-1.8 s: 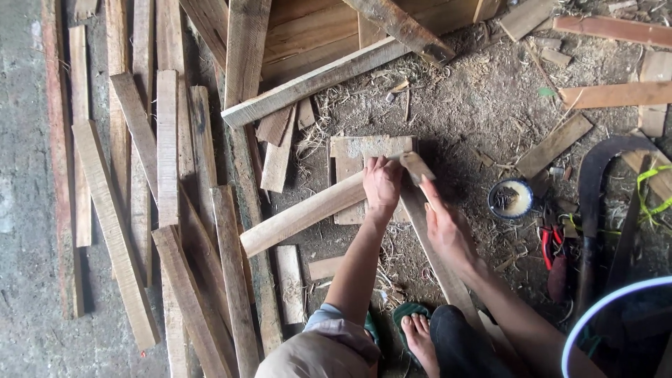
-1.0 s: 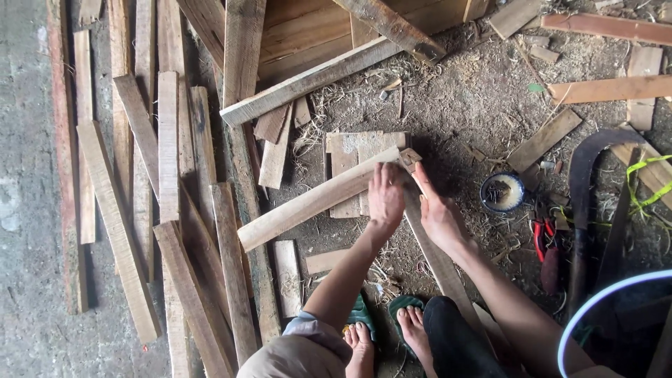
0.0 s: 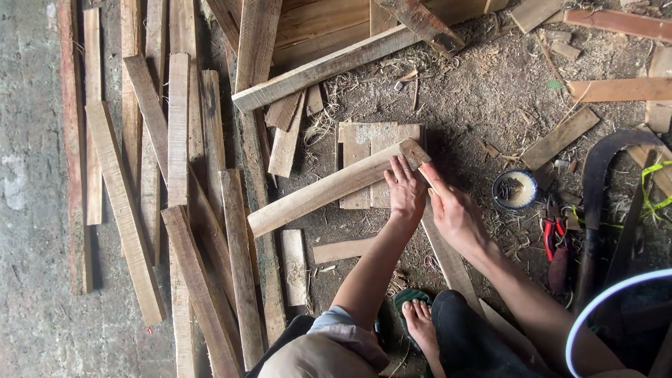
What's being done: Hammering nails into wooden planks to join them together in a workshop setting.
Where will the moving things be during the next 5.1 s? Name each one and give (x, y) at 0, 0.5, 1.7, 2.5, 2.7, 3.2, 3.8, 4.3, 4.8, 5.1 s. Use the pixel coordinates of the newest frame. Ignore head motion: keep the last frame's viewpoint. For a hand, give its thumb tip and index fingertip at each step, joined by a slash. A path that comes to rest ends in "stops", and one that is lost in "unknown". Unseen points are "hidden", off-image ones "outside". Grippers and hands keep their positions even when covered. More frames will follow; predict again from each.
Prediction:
claw hammer: (423, 167) (414, 169) (408, 169) (428, 167) (435, 168) (434, 166) (467, 203) (461, 229) stops
short pale wooden plank: (331, 188) (333, 182) (336, 184) (333, 184) (331, 185) (332, 180) (340, 174) stops
long wooden plank: (448, 257) (448, 257) (448, 257) (448, 257) (448, 257) (448, 257) (448, 257) (443, 247) (438, 238) (437, 234)
left hand: (415, 184)/(406, 163) (413, 192)/(410, 177) (415, 197)/(416, 174) (411, 186)/(410, 164) (411, 186)/(410, 163) (426, 187)/(413, 160) (416, 187)/(416, 161) (409, 184)/(416, 158) (400, 174)/(396, 160) (353, 193)/(347, 156)
right hand: (432, 198)/(423, 164) (431, 197)/(414, 166) (426, 202)/(404, 174) (438, 196)/(429, 161) (443, 198)/(437, 159) (442, 196)/(435, 166) (474, 222)/(478, 189) (425, 240)/(452, 198) (432, 257)/(435, 220) (431, 255)/(435, 219)

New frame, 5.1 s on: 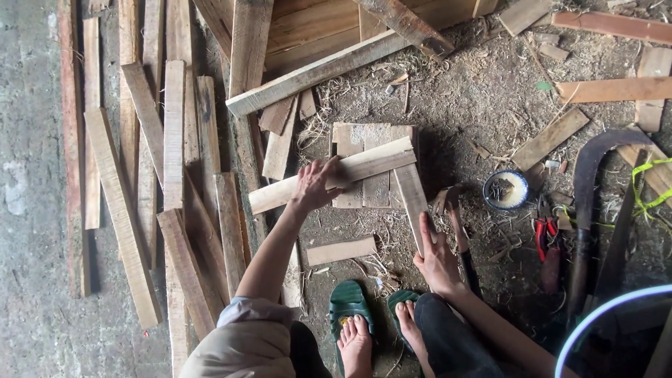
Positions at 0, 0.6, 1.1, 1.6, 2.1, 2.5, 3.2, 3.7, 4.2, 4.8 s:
short pale wooden plank: (333, 174) (303, 185) (287, 186) (301, 222) (301, 222) (301, 222) (305, 191) (308, 183) (299, 187) (308, 201)
long wooden plank: (425, 233) (419, 238) (418, 233) (414, 255) (414, 255) (414, 255) (413, 233) (413, 220) (414, 218) (416, 227)
left hand: (342, 193)/(337, 157) (314, 198)/(313, 168) (296, 204)/(292, 170) (274, 231)/(280, 197) outside outside (306, 220)/(305, 188) (294, 213)/(297, 183) (275, 207)/(283, 201) (292, 207)/(296, 208)
right hand: (420, 254)/(423, 218) (415, 254)/(412, 217) (415, 242)/(416, 207) (388, 299)/(375, 276) (395, 306)/(386, 284) (399, 313)/(386, 290) (412, 258)/(419, 221) (413, 258)/(421, 215) stops

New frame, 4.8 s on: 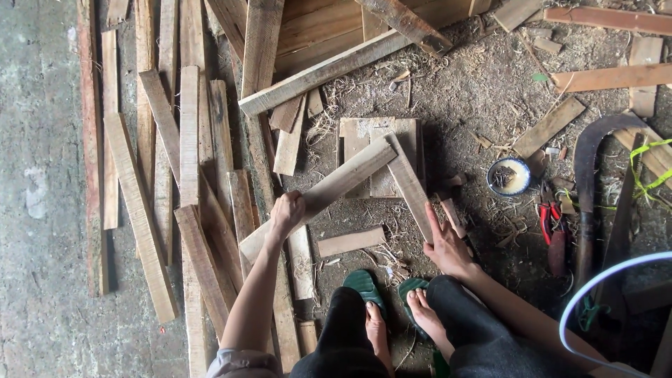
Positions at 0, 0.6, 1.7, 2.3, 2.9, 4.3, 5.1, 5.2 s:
short pale wooden plank: (318, 196) (318, 194) (316, 186) stops
left hand: (303, 202)/(307, 204) (326, 210)/(305, 197) (313, 205)/(301, 186) (313, 205)/(305, 186) (315, 210)/(305, 188) (316, 210)/(305, 187) (311, 205)/(304, 175) (314, 207)/(305, 169)
right hand: (425, 247)/(428, 204) (426, 248)/(420, 202) (428, 244)/(420, 202) (416, 143)/(408, 132) (380, 130)/(385, 133) (391, 151)/(391, 158) (383, 150)/(383, 149) (383, 150)/(383, 150)

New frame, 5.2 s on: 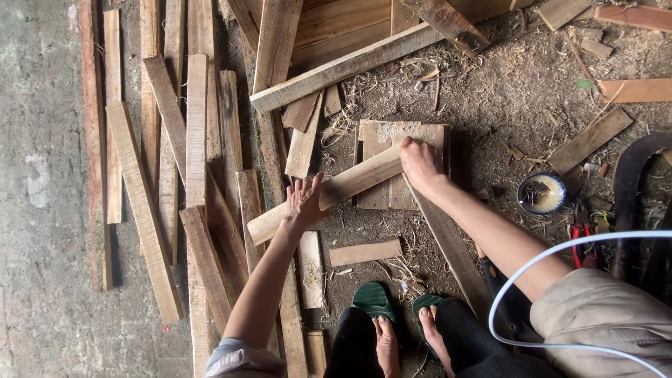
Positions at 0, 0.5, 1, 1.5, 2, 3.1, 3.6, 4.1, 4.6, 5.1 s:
short pale wooden plank: (335, 189) (325, 193) (330, 191) (332, 190) (334, 189) (337, 188) (336, 178) (350, 171) stops
long wooden plank: (448, 239) (448, 239) (448, 239) (448, 239) (453, 241) (461, 261) (455, 262) (463, 256) stops
left hand: (329, 214)/(321, 173) (388, 178)/(392, 162) (410, 164)/(408, 160) (410, 155)/(406, 158) (411, 156)/(407, 155) (335, 207)/(337, 173) (332, 195)/(344, 161) (345, 187)/(360, 154) (345, 186)/(359, 154) (430, 162)/(430, 144)
right hand: (407, 156)/(407, 156) (400, 156)/(400, 158) (404, 156)/(405, 156) (410, 170)/(412, 140) (421, 184)/(417, 166) (409, 187)/(415, 162) (416, 190)/(422, 153) (428, 184)/(442, 148) (425, 183)/(447, 153) (426, 184)/(445, 155)

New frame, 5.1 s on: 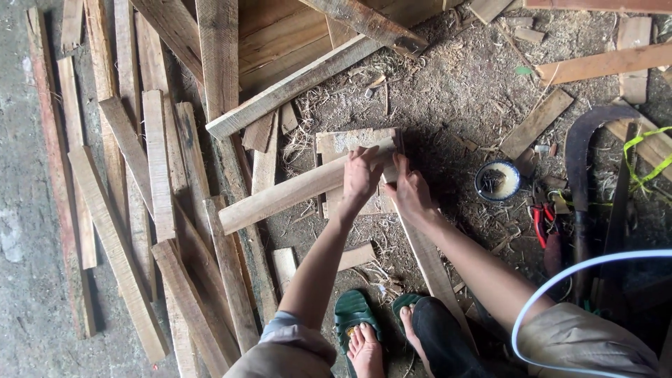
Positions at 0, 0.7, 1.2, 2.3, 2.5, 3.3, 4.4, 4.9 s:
claw hammer: (413, 250) (413, 250) (413, 250) (413, 250) (413, 250) (451, 220) (386, 145) (386, 146)
long wooden plank: (423, 249) (423, 246) (422, 247) (422, 245) (422, 245) (415, 236) stops
left hand: (384, 166)/(381, 149) (393, 153)/(394, 151) (385, 150)/(384, 147) (391, 154)/(390, 154) (391, 152)/(390, 153) (392, 153)/(388, 154) (390, 153)/(386, 155) (384, 154)/(384, 158)
right hand: (385, 187)/(398, 157) (383, 187)/(403, 157) (381, 188)/(395, 159) (380, 188)/(399, 163) (389, 185)/(394, 157) (457, 235)/(458, 227) (412, 182)/(412, 155) (409, 188)/(409, 159)

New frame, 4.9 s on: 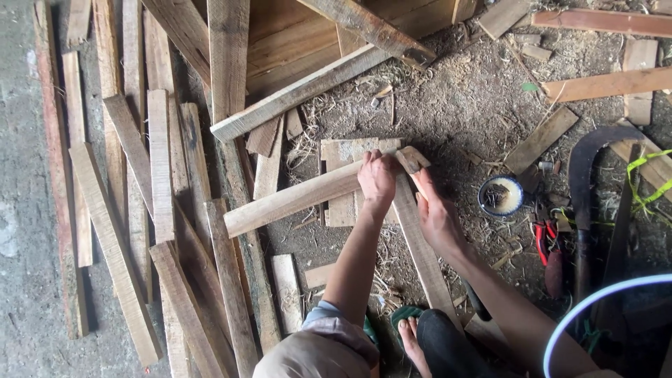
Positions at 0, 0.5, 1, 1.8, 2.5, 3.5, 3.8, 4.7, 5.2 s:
claw hammer: (420, 177) (424, 195) (427, 193) (432, 186) (418, 181) (426, 181) (419, 179) (425, 181) (423, 186)
left hand: (391, 165)/(390, 169) (396, 163)/(393, 167) (394, 162)/(395, 160) (391, 162)/(395, 158) (388, 164)/(393, 160) (390, 165)/(394, 150) (389, 166)/(396, 148) (365, 188)/(384, 157) (368, 178)/(382, 168)
right hand: (418, 203)/(420, 174) (426, 215)/(423, 187) (422, 212)/(423, 185) (428, 202)/(434, 179) (419, 202)/(419, 176) (424, 200)/(427, 177) (420, 203)/(415, 182) (418, 199)/(417, 184) (424, 202)/(422, 185)

